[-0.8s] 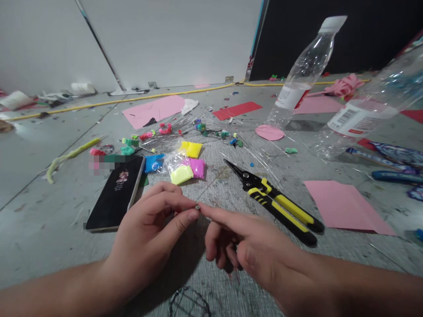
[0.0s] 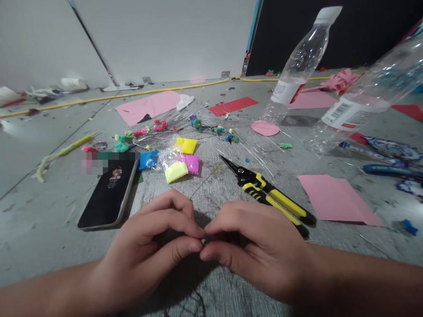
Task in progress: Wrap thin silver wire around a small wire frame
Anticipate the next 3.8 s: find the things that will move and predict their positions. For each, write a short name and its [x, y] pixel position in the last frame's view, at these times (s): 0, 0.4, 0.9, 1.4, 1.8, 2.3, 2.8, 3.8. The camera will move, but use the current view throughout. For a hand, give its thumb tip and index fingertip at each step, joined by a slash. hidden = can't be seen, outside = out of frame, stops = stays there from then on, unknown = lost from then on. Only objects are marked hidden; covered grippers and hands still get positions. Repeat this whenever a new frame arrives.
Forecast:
small green-gray wire piece: [203, 241] [205, 247] [205, 258] [191, 206] [194, 207] [199, 230] [204, 220] [203, 217]
left hand: [201, 235]/[204, 248] [199, 241]/[211, 256] [202, 250]/[211, 267] [175, 214]/[195, 210] [184, 215]/[196, 213] [195, 232]/[206, 228] [206, 223]/[203, 226] [201, 219]/[215, 220]
right hand: [199, 259]/[202, 251] [198, 265]/[207, 259] [213, 233]/[218, 234] [224, 189]/[230, 213] [216, 203]/[216, 215] [206, 234]/[194, 227] [211, 221]/[202, 228] [207, 217]/[197, 216]

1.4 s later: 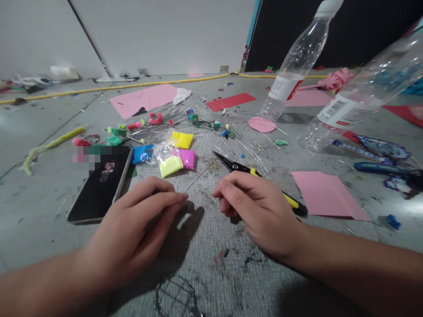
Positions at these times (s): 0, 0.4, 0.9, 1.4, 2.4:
small green-gray wire piece: [184, 201] [187, 202] [191, 224] [196, 214] [196, 211]
left hand: [167, 208]/[188, 204] [177, 210]/[189, 207] [188, 226]/[198, 222] [198, 217]/[195, 219] [194, 213]/[208, 214]
right hand: [218, 183]/[223, 207] [209, 197]/[209, 209] [198, 227]/[186, 221] [203, 215]/[194, 222] [200, 211]/[189, 210]

